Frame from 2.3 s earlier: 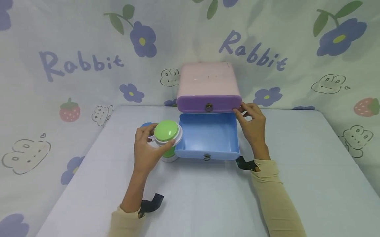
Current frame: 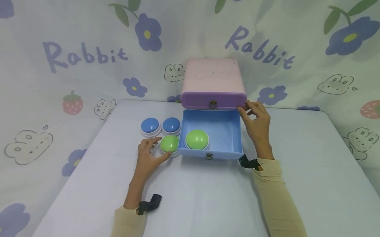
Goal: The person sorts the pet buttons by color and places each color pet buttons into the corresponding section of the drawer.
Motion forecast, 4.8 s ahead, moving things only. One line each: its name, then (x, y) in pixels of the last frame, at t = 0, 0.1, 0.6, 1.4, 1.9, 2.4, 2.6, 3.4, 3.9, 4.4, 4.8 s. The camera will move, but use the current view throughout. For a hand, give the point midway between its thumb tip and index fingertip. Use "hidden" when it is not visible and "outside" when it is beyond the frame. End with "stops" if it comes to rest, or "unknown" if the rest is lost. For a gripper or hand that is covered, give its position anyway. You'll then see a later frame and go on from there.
green pet button: (170, 145) (170, 145) (170, 145) (166, 131) (182, 128) (210, 129) (218, 130) (231, 129) (238, 139) stops
left hand: (159, 147) (159, 147) (163, 148) (155, 133) (173, 130) (200, 133) (205, 134) (218, 132) (220, 136) (207, 142) (198, 161)

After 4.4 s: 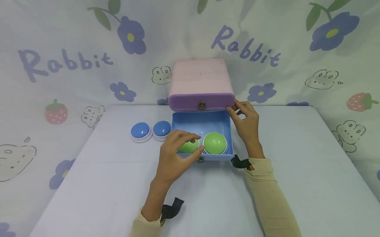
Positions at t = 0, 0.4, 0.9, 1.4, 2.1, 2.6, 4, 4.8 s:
blue plastic drawer: (201, 136) (201, 136) (202, 136) (202, 136) (202, 134) (203, 132) (201, 131) (202, 128)
left hand: (195, 145) (187, 164) (194, 163) (194, 162) (195, 158) (195, 153) (196, 148) (196, 142)

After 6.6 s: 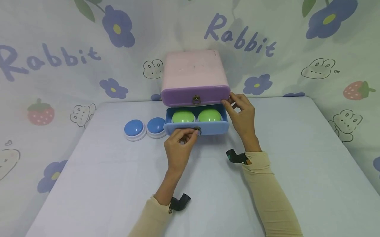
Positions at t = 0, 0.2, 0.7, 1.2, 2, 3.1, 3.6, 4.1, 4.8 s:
blue plastic drawer: (197, 122) (197, 121) (196, 120) (196, 120) (196, 118) (196, 117) (196, 115) stops
left hand: (190, 133) (190, 132) (190, 130) (190, 129) (190, 126) (189, 123) (189, 121) (189, 119) (189, 117)

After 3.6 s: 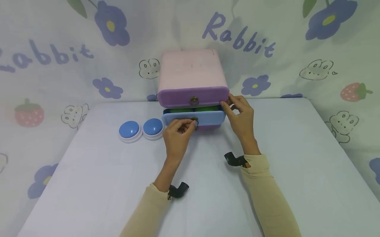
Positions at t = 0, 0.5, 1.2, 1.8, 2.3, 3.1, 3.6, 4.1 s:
left hand: (187, 123) (187, 121) (186, 119) (186, 117) (187, 125) (187, 132) (187, 136) (186, 143)

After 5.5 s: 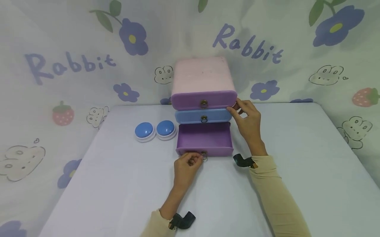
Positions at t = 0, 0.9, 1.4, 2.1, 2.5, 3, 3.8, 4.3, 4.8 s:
left hand: (195, 159) (195, 162) (195, 164) (195, 165) (195, 166) (195, 168) (183, 175) (138, 143) (135, 133)

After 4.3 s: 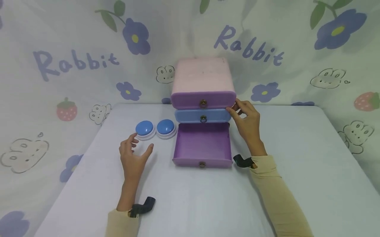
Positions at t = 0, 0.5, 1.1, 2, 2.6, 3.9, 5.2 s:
blue pet button: (145, 129) (145, 128) (143, 130) (160, 129) (187, 136) (192, 146) (192, 146)
left hand: (138, 141) (136, 131) (136, 131) (152, 130) (179, 137) (156, 131) (158, 128)

